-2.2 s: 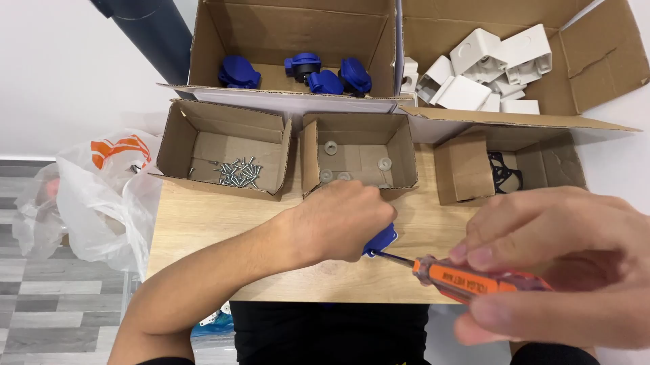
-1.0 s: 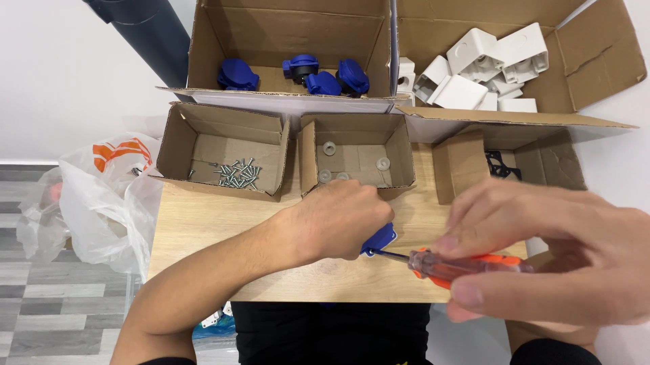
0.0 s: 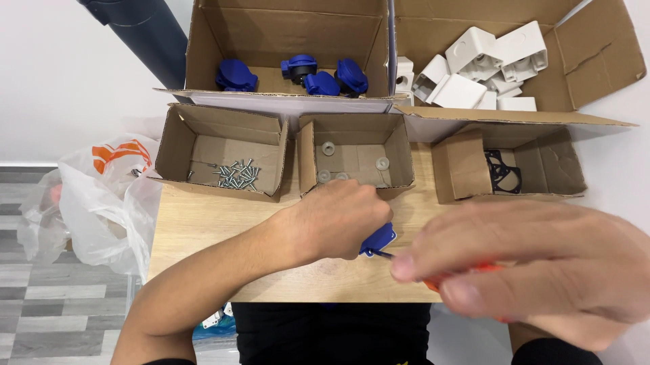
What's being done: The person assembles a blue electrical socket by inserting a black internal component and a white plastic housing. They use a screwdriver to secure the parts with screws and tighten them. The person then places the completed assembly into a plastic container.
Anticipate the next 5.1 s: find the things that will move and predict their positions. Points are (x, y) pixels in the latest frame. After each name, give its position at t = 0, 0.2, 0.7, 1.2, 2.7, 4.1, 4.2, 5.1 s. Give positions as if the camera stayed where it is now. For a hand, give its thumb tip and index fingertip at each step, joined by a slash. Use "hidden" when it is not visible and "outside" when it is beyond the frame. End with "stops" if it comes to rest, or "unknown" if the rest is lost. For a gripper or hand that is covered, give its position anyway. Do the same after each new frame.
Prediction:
orange-handled screwdriver: (435, 281) (413, 264) (399, 259) (429, 259) (413, 260) (444, 260) (445, 277) (411, 275)
assembled blue socket with white housing: (378, 238) (378, 238) (379, 238) (379, 238) (380, 238) (376, 237) (373, 238) (356, 251)
left hand: (348, 227)/(358, 229) (344, 229)/(357, 228) (347, 226)/(357, 229) (349, 225)/(358, 228) (349, 224)/(357, 229) (352, 238)/(359, 229) (355, 257)/(369, 224) (363, 279)/(355, 229)
right hand: (471, 293)/(451, 287) (474, 308)/(461, 298) (482, 270)/(451, 270) (426, 280)/(444, 242) (490, 287)/(454, 289) (466, 269)/(500, 232) (431, 280)/(493, 237) (450, 279)/(458, 200)

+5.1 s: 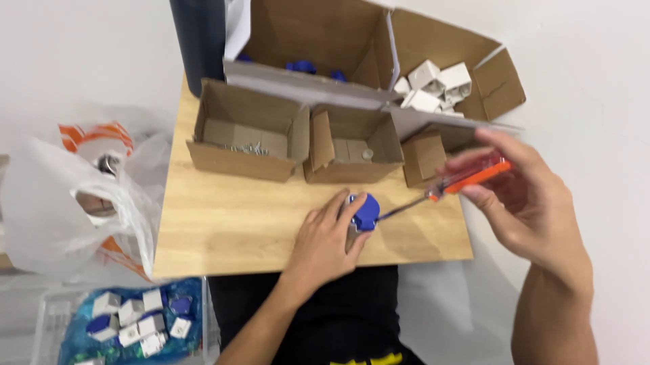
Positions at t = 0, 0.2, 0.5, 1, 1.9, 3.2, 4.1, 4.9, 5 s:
orange-handled screwdriver: (443, 189) (455, 186) (473, 183) (471, 189) (459, 181) (393, 206) (387, 200) (382, 219) (380, 220)
assembled blue socket with white housing: (364, 213) (367, 212) (368, 211) (371, 215) (373, 216) (255, 306) outside hidden hidden
left hand: (369, 236)/(363, 195) (371, 234)/(366, 195) (373, 233)/(366, 194) (379, 233)/(366, 198) (386, 233)/(364, 200) (269, 333)/(239, 288) (156, 348)/(151, 357) (194, 215)/(191, 204) (276, 157)/(272, 142)
right hand: (467, 187)/(477, 132) (451, 188)/(489, 144) (486, 195)/(502, 144) (460, 195)/(489, 169) (500, 175)/(490, 160) (428, 230)/(421, 213) (414, 205)/(403, 196) (407, 228)/(414, 215) (406, 230)/(412, 215)

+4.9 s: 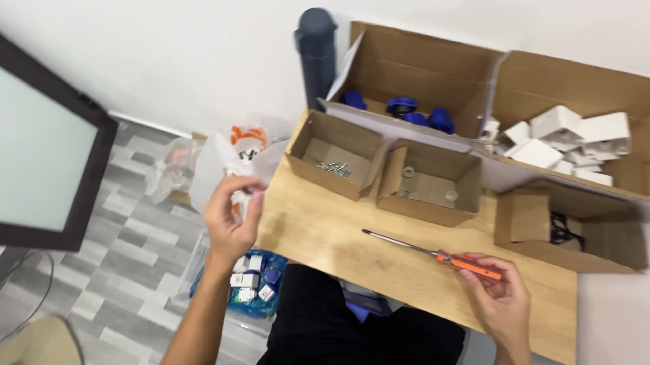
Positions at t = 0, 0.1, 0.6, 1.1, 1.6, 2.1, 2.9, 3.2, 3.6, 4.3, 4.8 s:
orange-handled screwdriver: (437, 254) (434, 255) (427, 253) (426, 254) (427, 251) (427, 252) (433, 246) (430, 244) stops
blue socket cover with black core: (401, 106) (401, 106) (401, 106) (401, 106) (419, 105) (421, 103) (419, 206) (400, 254) (404, 264) (410, 272) (412, 271)
left hand: (257, 191)/(258, 184) (311, 164)/(310, 152) (422, 133)/(404, 95) (422, 134)/(393, 104) (438, 110)/(411, 91) (427, 109)/(420, 99) (421, 177)/(424, 179) (392, 239)/(394, 242) (395, 262)/(391, 259) (400, 272)/(392, 263) (404, 287)/(396, 261)
right hand: (464, 274)/(477, 263) (463, 276)/(475, 263) (458, 276)/(464, 267) (457, 276)/(463, 268) (458, 275)/(464, 266) (458, 274)/(464, 266) (460, 268)/(462, 261) (459, 268)/(463, 257) (574, 214)/(580, 209) (573, 241)/(569, 239) (590, 234)/(576, 230)

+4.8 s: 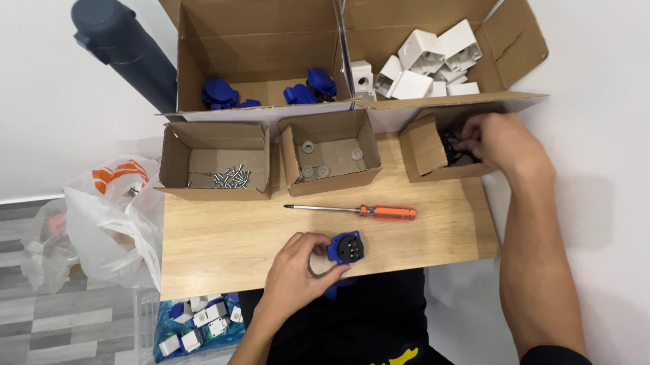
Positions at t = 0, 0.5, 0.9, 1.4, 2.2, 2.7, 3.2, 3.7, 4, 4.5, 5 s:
black rubber gasket: (457, 144) (434, 190) (376, 214) (345, 235) (344, 238) (348, 238) (347, 241) stops
left hand: (346, 268)/(329, 246) (348, 265)/(325, 247) (348, 263)/(325, 245) (345, 261)/(327, 242) (343, 260)/(326, 239) (348, 258)/(346, 238) (346, 257)/(344, 249) (341, 255)/(340, 257) (340, 253)/(339, 255) (344, 261)/(335, 262) (344, 261)/(333, 231)
right hand: (478, 142)/(468, 143) (449, 196)/(459, 188) (391, 229)/(397, 216) (359, 235)/(358, 237) (362, 244)/(359, 248) (360, 247)/(359, 252) (359, 249)/(359, 252) (361, 249)/(360, 255) (362, 249)/(361, 254) (362, 257)/(359, 258) (362, 235)/(354, 225)

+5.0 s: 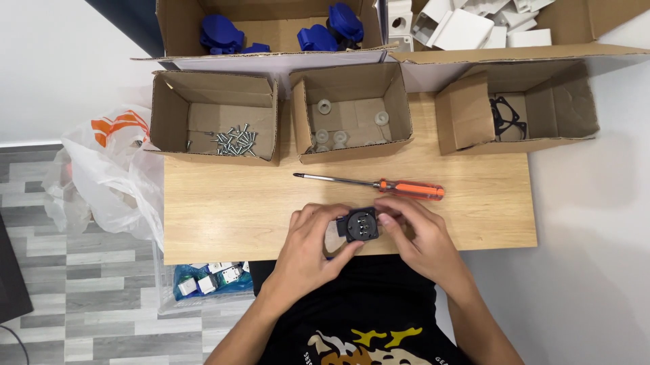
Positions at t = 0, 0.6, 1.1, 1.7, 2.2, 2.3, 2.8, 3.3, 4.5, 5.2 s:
blue socket cover with black core: (360, 225) (357, 224) (359, 230) (355, 227) (350, 229) (348, 227) (344, 225) (348, 221) (314, 225) (341, 231)
black rubber gasket: (360, 225) (357, 226) (359, 231) (356, 228) (350, 230) (348, 229) (345, 226) (349, 222) (313, 227) (343, 234)
white plastic housing: outside outside outside outside outside outside outside outside (367, 239) (363, 237)
left hand: (359, 245)/(349, 211) (349, 238)/(352, 215) (348, 226)/(348, 222) (340, 234)/(347, 212) (333, 235)/(343, 217) (331, 233)/(342, 216) (325, 230)/(339, 209) (331, 234)/(340, 205) (319, 243)/(308, 207) (332, 247)/(333, 233)
right hand: (382, 218)/(373, 206) (375, 218)/(374, 215) (374, 223)/(375, 218) (375, 217)/(372, 212) (368, 222)/(368, 213) (365, 221)/(367, 212) outside (511, 22)/outside (366, 213)/(365, 213) (386, 235)/(369, 208)

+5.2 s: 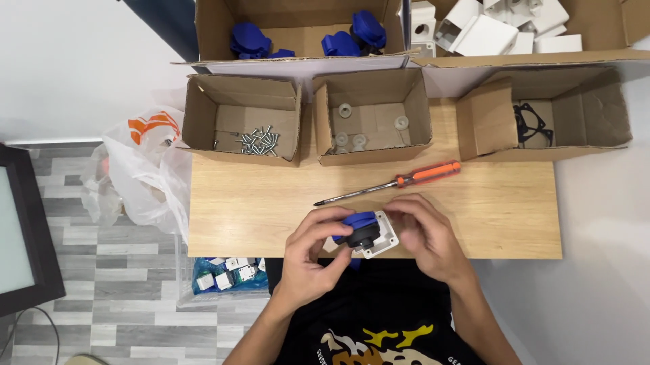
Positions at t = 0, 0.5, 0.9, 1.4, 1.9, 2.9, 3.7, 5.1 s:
blue socket cover with black core: (359, 229) (380, 240) (386, 232) (374, 237) (371, 237) (376, 237) (375, 233) (416, 197)
white plastic housing: (380, 235) (371, 220) (361, 237) (353, 235) (352, 236) (369, 239) (374, 238) (395, 217)
translucent round grommet: (401, 123) (401, 123) (401, 123) (401, 123) (401, 123) (401, 123) hidden (330, 219)
left hand: (349, 245)/(351, 230) (369, 248)/(370, 254) (385, 271)/(360, 218) (379, 253)/(363, 214) (378, 251)/(364, 213) (380, 253)/(376, 233) (399, 133)/(392, 119) (350, 226)/(342, 204)
right hand: (403, 235)/(387, 208) (386, 275)/(379, 217) (391, 252)/(390, 218) (380, 258)/(379, 233) (379, 256)/(377, 233) (375, 258)/(377, 235) (374, 256)/(376, 226) (422, 219)/(433, 184)

